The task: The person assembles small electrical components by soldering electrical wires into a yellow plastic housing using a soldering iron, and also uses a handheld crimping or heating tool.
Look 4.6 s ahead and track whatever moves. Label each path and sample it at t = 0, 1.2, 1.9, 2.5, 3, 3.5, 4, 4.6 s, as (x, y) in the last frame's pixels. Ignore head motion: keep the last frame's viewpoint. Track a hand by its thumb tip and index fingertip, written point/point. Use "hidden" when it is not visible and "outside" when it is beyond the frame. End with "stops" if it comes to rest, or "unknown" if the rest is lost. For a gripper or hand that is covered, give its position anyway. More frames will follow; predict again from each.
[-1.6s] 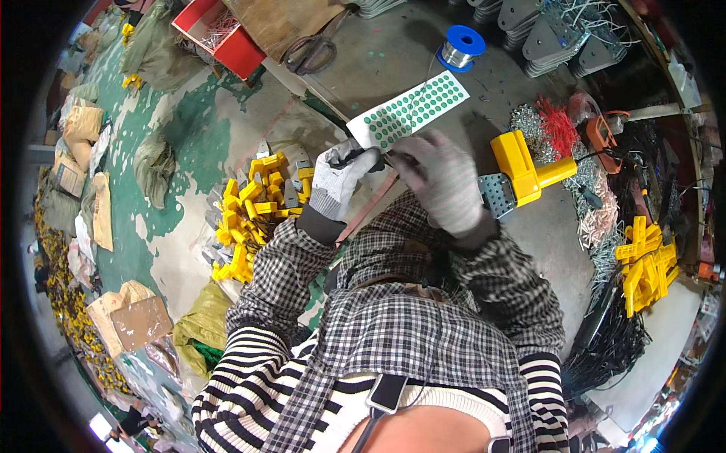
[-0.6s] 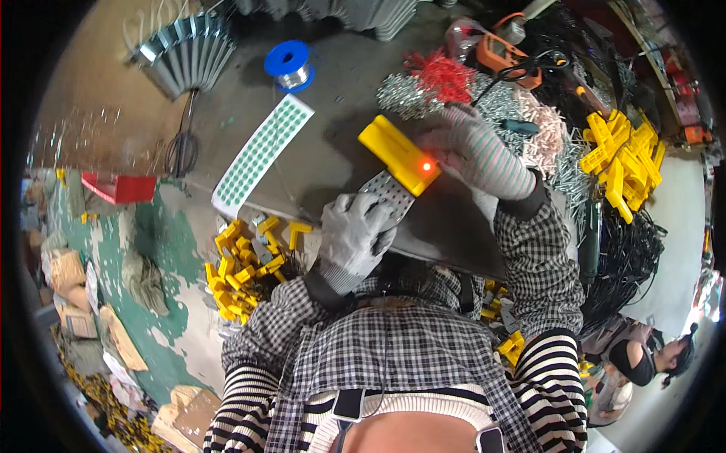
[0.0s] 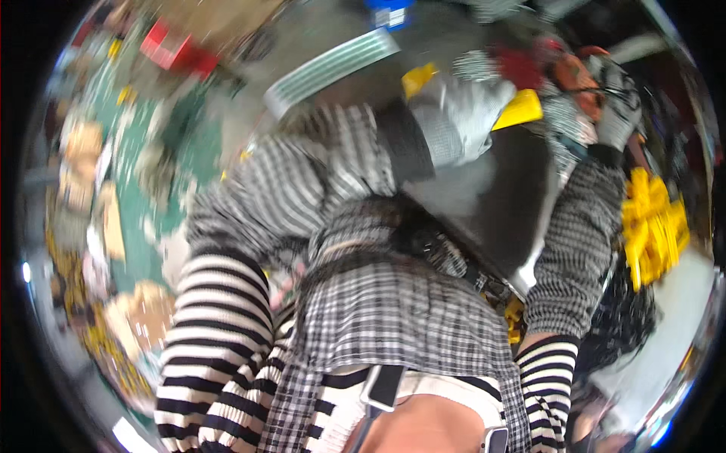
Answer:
grey perforated heating plate with white wires: hidden hidden (493, 196) (491, 194) (492, 196) (473, 186) (497, 185) (483, 179)
black spacer gasket: hidden hidden hidden (543, 216) (510, 198) (488, 194) (506, 201) (499, 191)
left hand: (470, 133)/(490, 89) outside (520, 201)/(546, 157) (528, 221)/(530, 216) (494, 215)/(538, 178) (504, 216)/(531, 191) (553, 212)/(578, 183) (629, 183)/(638, 177)
right hand: (607, 81)/(603, 70) (581, 225)/(592, 210) (640, 188)/(642, 188) (555, 236)/(558, 238) (534, 221)/(537, 214) (534, 241)/(538, 230) (593, 255)/(594, 255) (597, 268)/(603, 270)

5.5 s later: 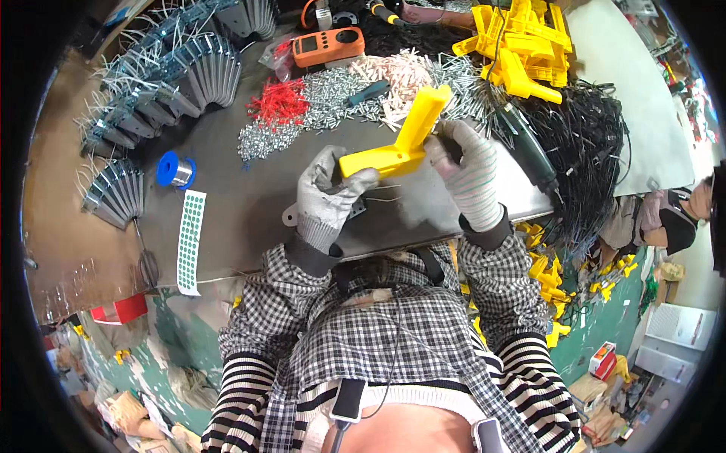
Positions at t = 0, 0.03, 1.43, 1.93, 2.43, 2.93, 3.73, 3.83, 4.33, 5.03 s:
yellow plastic housing half: (404, 147) (404, 149) (384, 184) (384, 185) (390, 187) (388, 186) (382, 191) (381, 191) (374, 188) (374, 188)
dark green electric screwdriver: (528, 147) (528, 147) (528, 147) (528, 147) (525, 146) (520, 145) (472, 152) stops
left hand: (358, 172)/(350, 161) (354, 171)/(351, 162) (377, 219)/(354, 175) (376, 223)/(352, 177) (376, 215)/(386, 169) (374, 213)/(387, 168) (375, 217)/(385, 170) (376, 219)/(385, 170) (272, 159)/(275, 150) (281, 160)/(279, 161)
right hand: (429, 142)/(434, 133) (429, 141)/(434, 132) (419, 192)/(403, 168) (413, 199)/(400, 174) (491, 151)/(490, 126) (545, 124)/(530, 106) (494, 125)/(487, 125) (493, 127)/(484, 126) (499, 125)/(482, 121) (498, 124)/(484, 122)

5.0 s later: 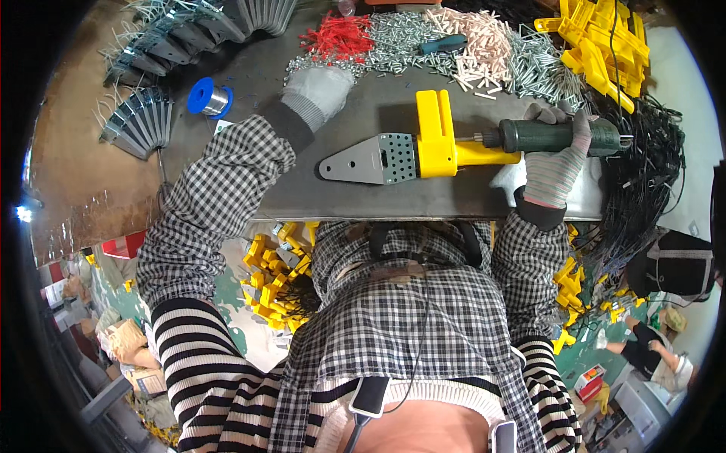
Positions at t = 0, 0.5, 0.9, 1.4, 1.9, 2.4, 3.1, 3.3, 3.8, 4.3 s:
grey perforated heating plate with white wires: (372, 161) (377, 164) (380, 165) (379, 162) (379, 162) (375, 159) (371, 147) stops
dark green electric screwdriver: (549, 136) (550, 139) (549, 142) (551, 140) (550, 140) (570, 142) (547, 161) (549, 163) (549, 160) (548, 157)
left hand: (335, 96)/(332, 96) (401, 146)/(401, 136) (398, 148)/(400, 137) (416, 168)/(405, 137) (427, 182)/(407, 140) (352, 115)/(357, 102) (397, 167)/(396, 158) stops
right hand: (582, 114)/(566, 107) (579, 117)/(563, 111) (581, 123)/(570, 116) (581, 121)/(577, 117) (582, 120)/(568, 114) (607, 128)/(587, 112) (582, 145)/(563, 132) stops

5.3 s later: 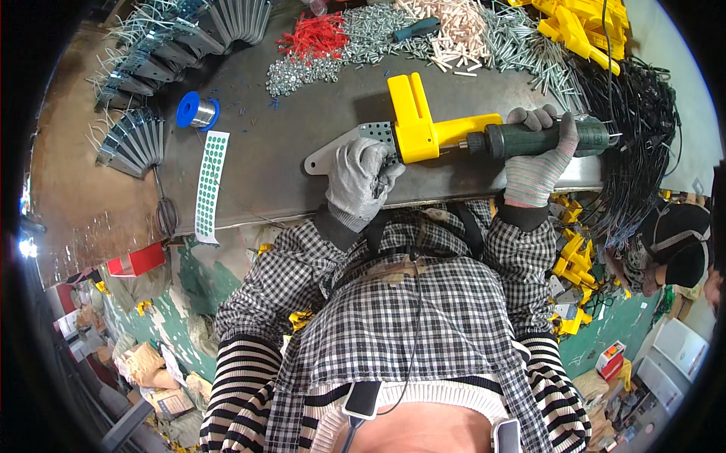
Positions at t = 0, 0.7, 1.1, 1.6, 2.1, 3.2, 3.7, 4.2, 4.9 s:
grey perforated heating plate with white wires: (355, 144) (355, 143) (358, 149) (363, 144) (365, 157) (361, 140) stops
yellow plastic housing half: (423, 128) (424, 127) (426, 128) (418, 125) (413, 148) stops
dark green electric screwdriver: (538, 139) (536, 142) (539, 149) (590, 83) (583, 114) stops
black power cord: hidden hidden hidden hidden (649, 106) (541, 168) (518, 160) (552, 142) (552, 139)
small white insulating sleeve: hidden hidden hidden hidden hidden hidden hidden (477, 75) (425, 96)
left hand: (399, 165)/(388, 151) (404, 164)/(387, 158) (401, 163)/(387, 165) (355, 163)/(344, 125) (373, 180)/(361, 124) (545, 232)/(555, 236) (428, 194)/(419, 203) (458, 77)/(459, 73) (412, 93)/(421, 87)
right hand: (572, 117)/(552, 112) (569, 128)/(552, 118) (567, 135)/(558, 126) (568, 89)/(575, 67) (638, 105)/(645, 111) (543, 105)/(530, 101) (481, 182)/(468, 155) (493, 151)/(491, 142) (481, 140)/(477, 141)

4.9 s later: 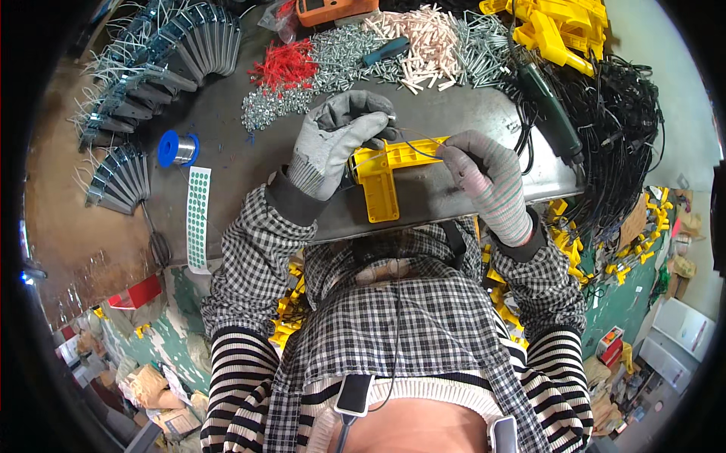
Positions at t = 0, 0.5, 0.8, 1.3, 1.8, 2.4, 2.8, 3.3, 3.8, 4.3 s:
black power cord: (520, 145) (520, 148) (520, 147) (521, 151) (526, 128) hidden hidden hidden hidden (501, 137)
small white insulating sleeve: (391, 119) (391, 127) (392, 129) (391, 152) (474, 122) (479, 101) (481, 111) (484, 116) hidden hidden
small white insulating sleeve: hidden hidden hidden hidden hidden (398, 104) (406, 114) (411, 124) hidden hidden
left hand: (378, 118)/(386, 110) (379, 131)/(385, 122) (373, 130)/(385, 122) (386, 154)/(390, 140) (405, 83)/(408, 79) (380, 102)/(391, 90) (385, 120)/(394, 107) (392, 128)/(401, 114) (397, 130)/(405, 117) (369, 121)/(382, 75)
right hand: (449, 155)/(445, 156) (447, 156)/(444, 154) (445, 162)/(441, 159) (441, 178)/(441, 177) (466, 143)/(466, 144) (470, 115)/(464, 111) (474, 125)/(468, 131) (472, 130)/(472, 136) (425, 159)/(426, 138) (402, 128)/(404, 118)

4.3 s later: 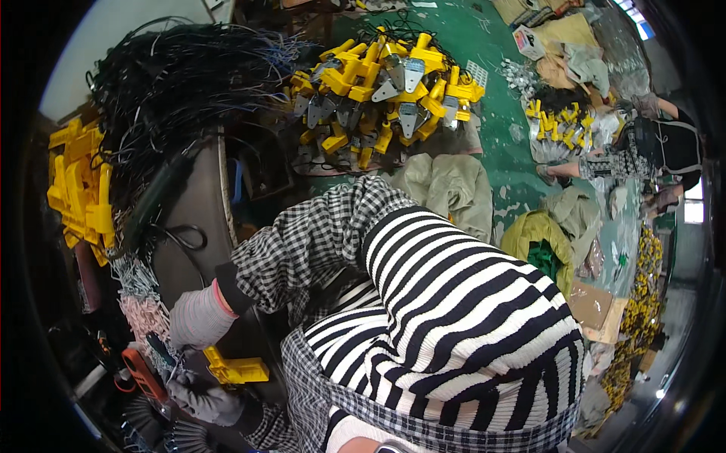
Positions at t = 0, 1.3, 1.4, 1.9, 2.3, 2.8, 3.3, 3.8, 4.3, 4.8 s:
black power cord: (187, 243) (188, 234) (190, 234) (184, 232) (187, 231) (187, 224) (189, 232) (191, 232) (186, 237) (192, 230)
left hand: (197, 377)/(167, 374) (207, 380)/(199, 373) (213, 376)/(204, 369) (244, 335)/(233, 323) (267, 315)/(258, 298) (280, 361)/(269, 342) (231, 363)/(205, 331) (229, 364)/(207, 336) (227, 360)/(216, 339) (237, 358)/(230, 348)
right hand: (195, 353)/(191, 345) (210, 367)/(206, 360) (213, 368)/(209, 362) (225, 363)/(221, 357) (214, 349)/(212, 345) (205, 326)/(204, 316) (225, 341)/(223, 331) (220, 344)/(217, 337) (221, 344)/(222, 338) (231, 348)/(227, 345)

